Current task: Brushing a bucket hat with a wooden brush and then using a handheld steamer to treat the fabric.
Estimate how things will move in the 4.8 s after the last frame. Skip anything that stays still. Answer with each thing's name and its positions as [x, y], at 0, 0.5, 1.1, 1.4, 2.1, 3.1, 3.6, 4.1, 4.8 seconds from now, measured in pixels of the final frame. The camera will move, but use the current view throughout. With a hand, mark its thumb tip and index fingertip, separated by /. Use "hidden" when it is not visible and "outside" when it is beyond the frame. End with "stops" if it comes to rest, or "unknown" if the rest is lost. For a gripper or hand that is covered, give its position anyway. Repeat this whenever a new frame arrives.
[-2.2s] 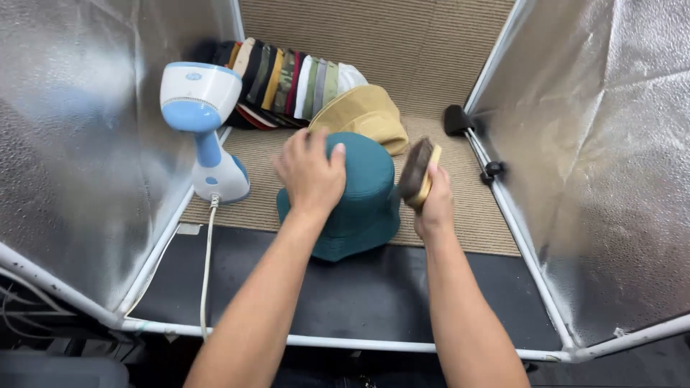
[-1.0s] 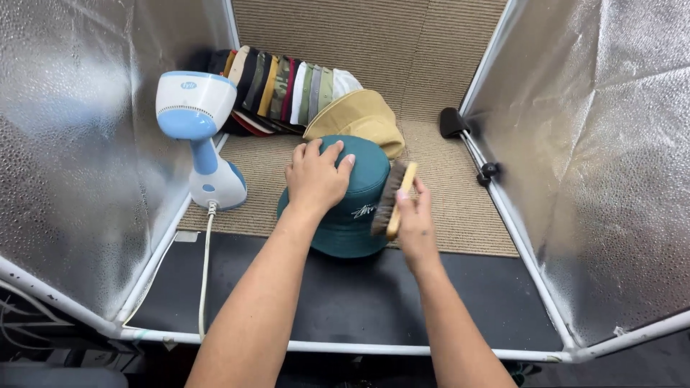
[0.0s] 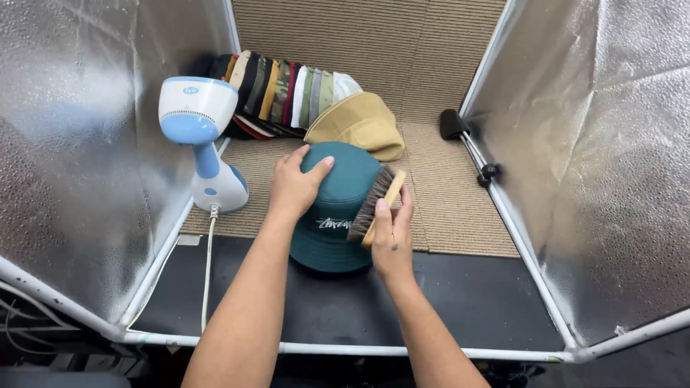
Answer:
wooden bristle brush: [377, 207] [381, 236] [396, 193] [398, 198] [401, 209] [400, 193] [311, 170] [361, 143] [456, 215]
left hand: [329, 157]/[305, 146] [329, 159]/[308, 148] [328, 161]/[308, 150] [329, 159]/[308, 149] [328, 160]/[308, 149] [327, 158]/[307, 144] [358, 223]/[292, 187] [355, 225]/[293, 189] [362, 223]/[296, 192]
right hand: [380, 199]/[403, 183] [380, 224]/[395, 220] [403, 182]/[415, 170] [402, 178]/[408, 174] [403, 200]/[411, 183] [399, 174]/[399, 174] [317, 186]/[309, 167] [364, 128]/[368, 119] [471, 201]/[479, 204]

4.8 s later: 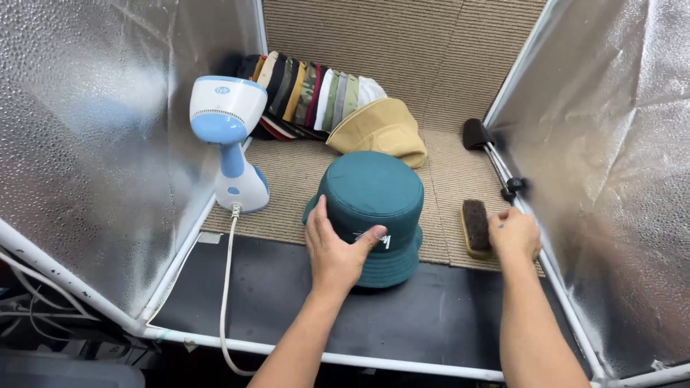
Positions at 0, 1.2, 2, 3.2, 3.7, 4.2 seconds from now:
teal bucket hat: [370, 216] [379, 203] [375, 203] [377, 213] [380, 216] [377, 208]
white and blue handheld steamer: [231, 151] [231, 151] [241, 134] [345, 117] [377, 119] [308, 117]
left hand: [384, 232]/[318, 196] [334, 170]/[331, 171] [248, 141]/[236, 128] [375, 136]/[374, 137] [415, 138]/[408, 143] [343, 139]/[346, 146]
right hand: [492, 214]/[501, 217] [432, 182]/[418, 178] [429, 160]/[420, 174] [453, 171]/[418, 163] [422, 188]/[415, 175] [402, 201]/[425, 168]

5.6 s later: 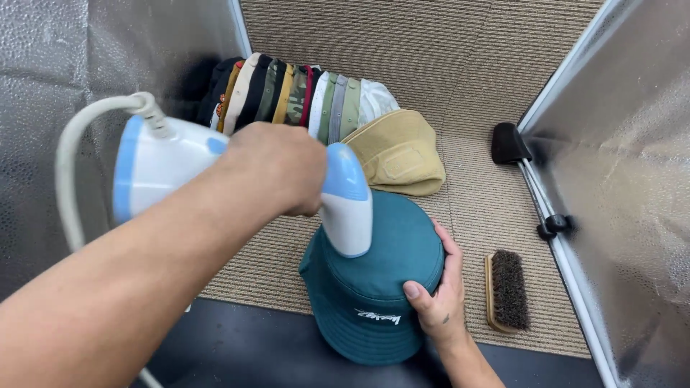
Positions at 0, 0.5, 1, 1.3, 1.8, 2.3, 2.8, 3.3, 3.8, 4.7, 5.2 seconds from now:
white and blue handheld steamer: [243, 176] [362, 156] [210, 195] [311, 162] [264, 209] [357, 172] [241, 309] [285, 368] [295, 365] [273, 332] [288, 363]
left hand: [307, 194]/[297, 185] [406, 177]/[411, 154] [273, 213]/[265, 199] [360, 169]/[355, 160] [332, 207]/[330, 210] [412, 153]/[398, 145] [289, 296]/[264, 259] [301, 336]/[299, 341] [307, 339]/[307, 350] [286, 288]/[286, 297] [303, 342]/[306, 350]
right hand: [407, 285]/[440, 225] [409, 281]/[442, 231] [405, 283]/[440, 223] [427, 266]/[442, 221] [461, 258]/[440, 227] [457, 244]/[441, 224] [370, 199]/[383, 182] [371, 201]/[377, 187] [370, 202]/[372, 188] [370, 204]/[371, 189] [356, 208]/[354, 183]

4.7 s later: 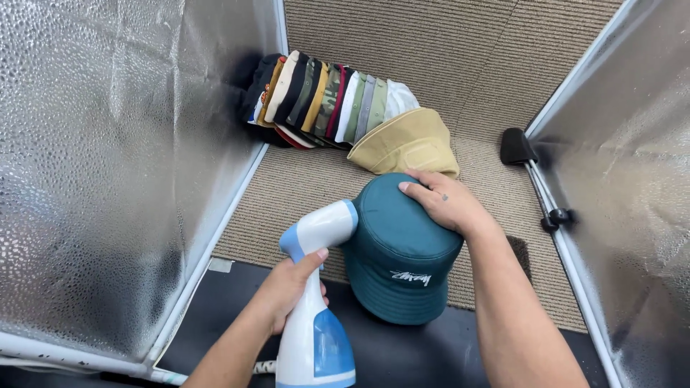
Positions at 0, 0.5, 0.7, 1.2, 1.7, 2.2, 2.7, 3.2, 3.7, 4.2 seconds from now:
white and blue handheld steamer: [310, 291] [324, 318] [326, 323] [306, 327] [300, 293] [302, 270] [295, 291] [302, 308] [298, 272] [294, 276]
left hand: [325, 252]/[320, 264] [340, 299]/[337, 311] [340, 296]/[336, 307] [323, 306]/[321, 316] [326, 252]/[318, 270] [327, 232]/[319, 249] [322, 246]/[317, 257] [326, 278]/[320, 288] [328, 231]/[317, 252] [322, 237]/[314, 256]
right hand: [403, 182]/[400, 173] [390, 185]/[385, 167] [358, 186]/[367, 173] [379, 188]/[403, 170] [382, 192]/[403, 175] [382, 189]/[400, 174] [385, 187]/[399, 173] stops

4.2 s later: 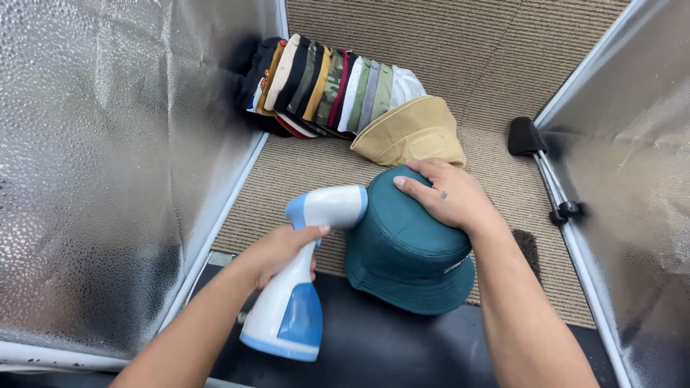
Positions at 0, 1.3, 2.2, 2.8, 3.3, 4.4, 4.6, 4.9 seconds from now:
teal bucket hat: [410, 238] [422, 248] [420, 247] [425, 248] [418, 239] stops
white and blue handheld steamer: [299, 269] [360, 340] [353, 340] [342, 313] [348, 313] [319, 304] [316, 282] [314, 305]
left hand: [328, 230]/[319, 248] [371, 323]/[365, 323] [363, 314]/[360, 326] [347, 271]/[347, 287] [353, 280]/[353, 298] [349, 272]/[340, 286] [343, 236]/[338, 254] [342, 270]/[338, 276]
right hand: [397, 178]/[408, 164] [416, 181]/[418, 175] [416, 181]/[419, 172] [418, 183]/[420, 173] [403, 175]/[400, 166] stops

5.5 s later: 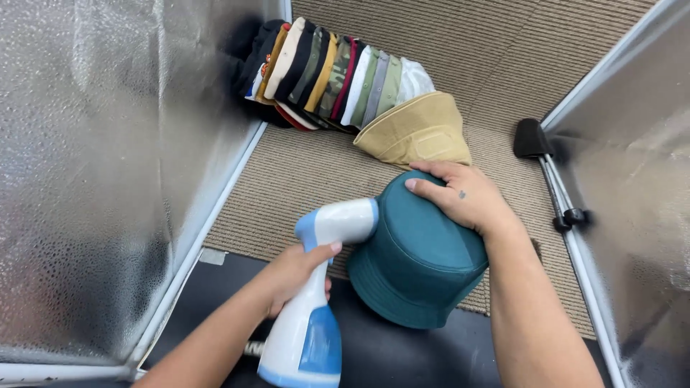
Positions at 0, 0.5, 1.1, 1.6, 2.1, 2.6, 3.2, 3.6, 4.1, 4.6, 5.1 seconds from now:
white and blue handheld steamer: [313, 289] [314, 277] [336, 334] [358, 332] [332, 313] [309, 270] [315, 277] [322, 294] [332, 312] [336, 319] [318, 282]
left hand: [343, 246]/[333, 264] [341, 236]/[332, 254] [355, 313]/[347, 323] [370, 312]/[362, 311] [349, 268]/[344, 284] [339, 227]/[333, 244] [337, 229]/[332, 249] [338, 252]/[334, 267] [346, 286]/[344, 291] [354, 299]/[345, 316] [338, 237]/[327, 257]
right hand: [409, 182]/[413, 168] [441, 159]/[450, 145] [462, 193]/[442, 168] [413, 172]/[424, 170] [409, 175]/[421, 169] [409, 174]/[418, 167] [407, 175]/[417, 168] [410, 172]/[416, 171] [410, 171]/[417, 166] [413, 172]/[423, 167] [410, 177]/[420, 169]

